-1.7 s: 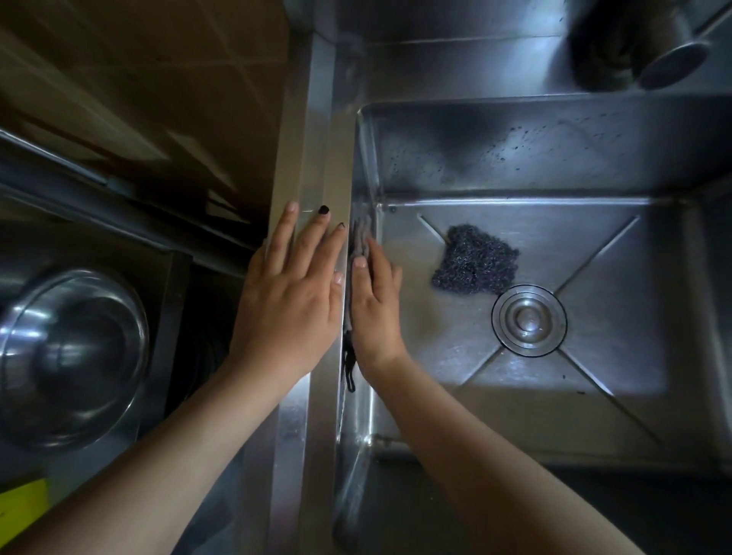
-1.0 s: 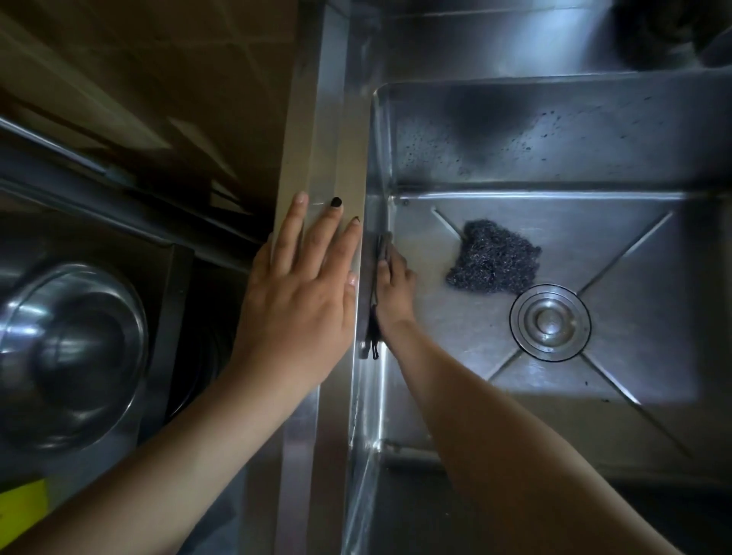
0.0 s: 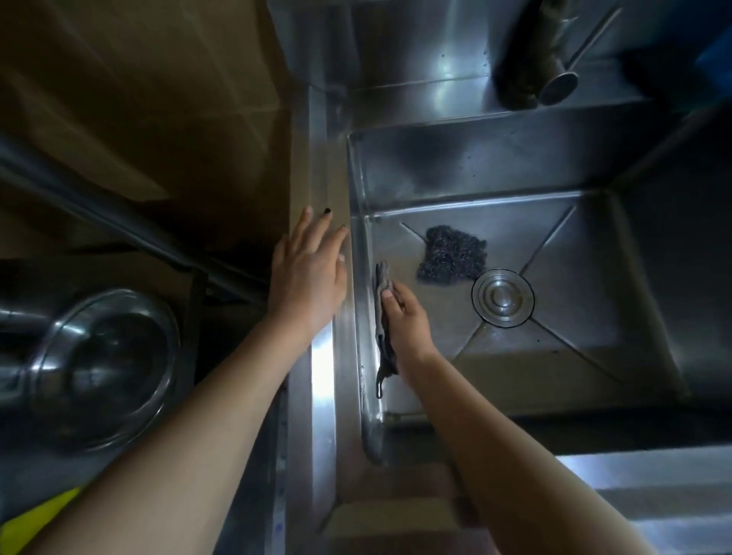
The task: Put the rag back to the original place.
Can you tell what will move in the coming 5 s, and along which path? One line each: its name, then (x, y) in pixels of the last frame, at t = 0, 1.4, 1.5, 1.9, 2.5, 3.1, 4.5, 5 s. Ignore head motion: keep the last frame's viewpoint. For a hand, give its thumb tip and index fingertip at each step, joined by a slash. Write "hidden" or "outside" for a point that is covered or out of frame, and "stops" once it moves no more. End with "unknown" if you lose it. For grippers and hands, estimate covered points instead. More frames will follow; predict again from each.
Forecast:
gray cloth rag: (384, 320) (366, 344) (366, 344) (370, 362) (367, 335) (373, 346) (375, 365) (394, 360)
left hand: (336, 251)/(342, 222) (343, 318)/(341, 283) stops
right hand: (383, 293)/(368, 286) (352, 334)/(357, 294) (352, 332)/(358, 293) (358, 357)/(360, 314) (356, 334)/(360, 288) (364, 344)/(370, 311) (363, 360)/(365, 330) (381, 356)/(384, 319)

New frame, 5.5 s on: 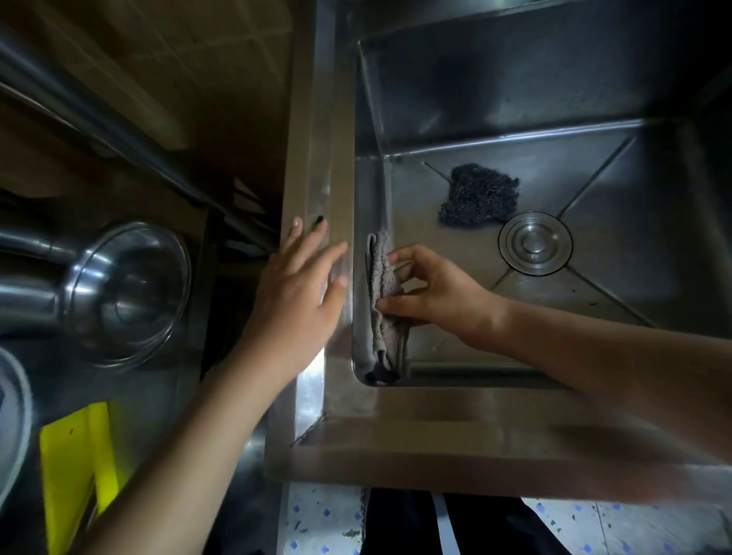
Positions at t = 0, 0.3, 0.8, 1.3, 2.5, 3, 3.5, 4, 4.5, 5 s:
gray cloth rag: (385, 303) (370, 315) (382, 325) (377, 330) (385, 335) (380, 328) (393, 328) (384, 323) (392, 322) (416, 303)
left hand: (342, 269)/(343, 233) (337, 282)/(340, 243) stops
right hand: (375, 307)/(381, 265) (355, 340)/(367, 282) (365, 344)/(377, 298) (357, 362)/(373, 306) (367, 357)/(372, 303) (358, 356)/(371, 300) (376, 342)/(387, 303) (364, 342)/(375, 292) (375, 335)/(387, 291) (394, 302)/(410, 267)

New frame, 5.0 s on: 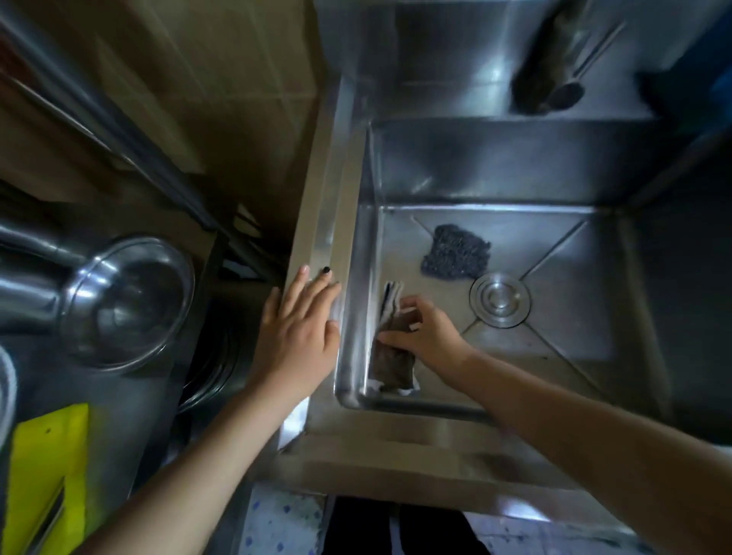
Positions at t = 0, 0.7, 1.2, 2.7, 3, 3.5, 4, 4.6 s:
gray cloth rag: (396, 340) (461, 290) (412, 184) (400, 196) (398, 179) (399, 144) (403, 199) (442, 187)
left hand: (332, 317)/(337, 282) (407, 249)/(402, 224) (375, 145)/(377, 128) (365, 127)/(367, 122) (365, 127)/(368, 121) (365, 128)/(368, 121) (366, 123)/(367, 119) (388, 134)/(391, 129)
right hand: (377, 337)/(393, 308) (457, 262)/(486, 243) (411, 171)/(439, 149) (395, 182)/(409, 186) (394, 169)/(405, 173) (394, 132)/(409, 139) (405, 188)/(417, 189) (451, 172)/(465, 176)

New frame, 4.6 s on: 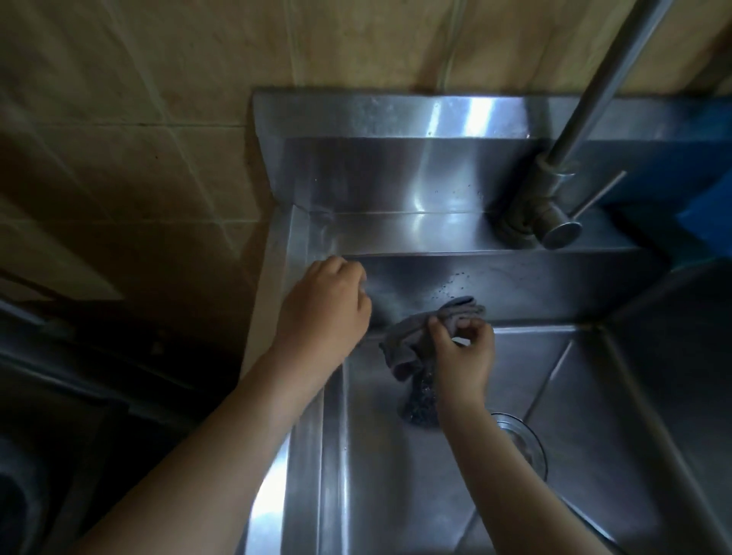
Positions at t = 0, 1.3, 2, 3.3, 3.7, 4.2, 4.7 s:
gray cloth rag: (426, 335) (415, 331) (430, 281) (487, 302) (475, 281) (463, 307) (457, 324)
left hand: (357, 283)/(360, 275) (378, 267)/(374, 291) (382, 269)/(385, 291) (425, 278)/(411, 275) (436, 267)/(413, 266) stops
right hand: (434, 316)/(454, 324) (418, 313)/(438, 320) (433, 258)/(454, 271) (490, 290)/(518, 294) (467, 267)/(497, 271) (461, 291)/(485, 297) (458, 307)/(477, 314)

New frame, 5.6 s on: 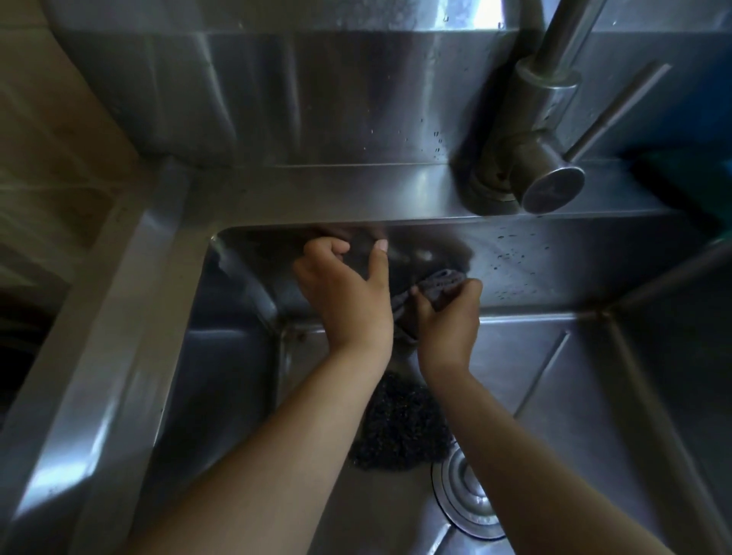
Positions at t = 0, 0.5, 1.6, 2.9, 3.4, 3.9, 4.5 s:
gray cloth rag: (426, 299) (432, 321) (551, 297) (476, 324) (525, 249) (476, 303) (485, 325)
left hand: (381, 241)/(345, 244) (370, 246)/(343, 245) (448, 266)/(420, 268) (454, 230)/(432, 240) (453, 228)/(432, 241) (454, 238)/(440, 244) (453, 243)/(436, 248)
right hand: (417, 285)/(442, 290) (435, 303)/(458, 303) (549, 283)/(598, 284) (483, 299)/(506, 298) (529, 219)/(570, 234) (473, 287)/(496, 292) (492, 308)/(513, 311)

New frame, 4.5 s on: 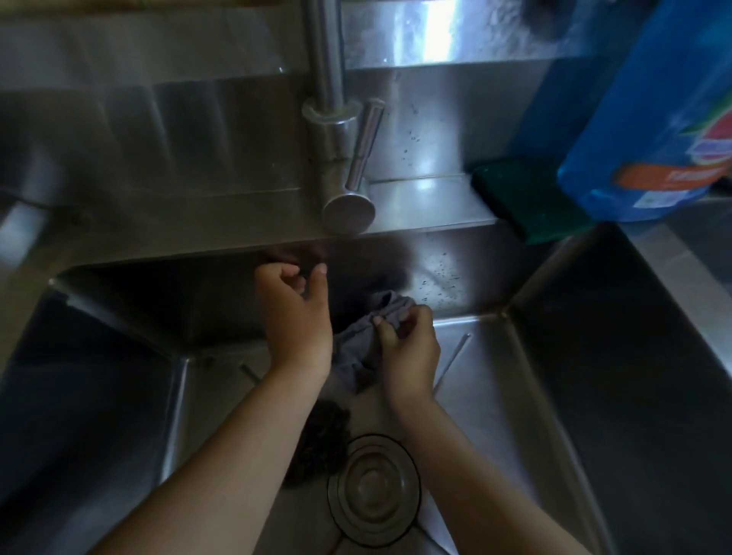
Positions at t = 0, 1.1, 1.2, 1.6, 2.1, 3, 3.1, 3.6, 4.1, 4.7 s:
gray cloth rag: (369, 336) (417, 294) (412, 306) (417, 318) (435, 270) (458, 341) (480, 336) (495, 270) (473, 308) (511, 268)
left hand: (317, 262)/(297, 269) (374, 246)/(366, 264) (373, 246)/(367, 264) (372, 247)/(362, 263) (373, 249)/(366, 262) (394, 266)/(388, 276) (410, 272)/(405, 283) (453, 241)/(456, 263) (450, 243)/(452, 267) (448, 243)/(442, 267)
right hand: (380, 320)/(392, 322) (407, 285)/(423, 291) (408, 298)/(424, 300) (421, 299)/(436, 311) (445, 248)/(468, 253) (467, 320)/(486, 322) (487, 320)/(511, 325) (507, 246)/(527, 246) (489, 283)/(501, 290) (532, 246)/(551, 247)

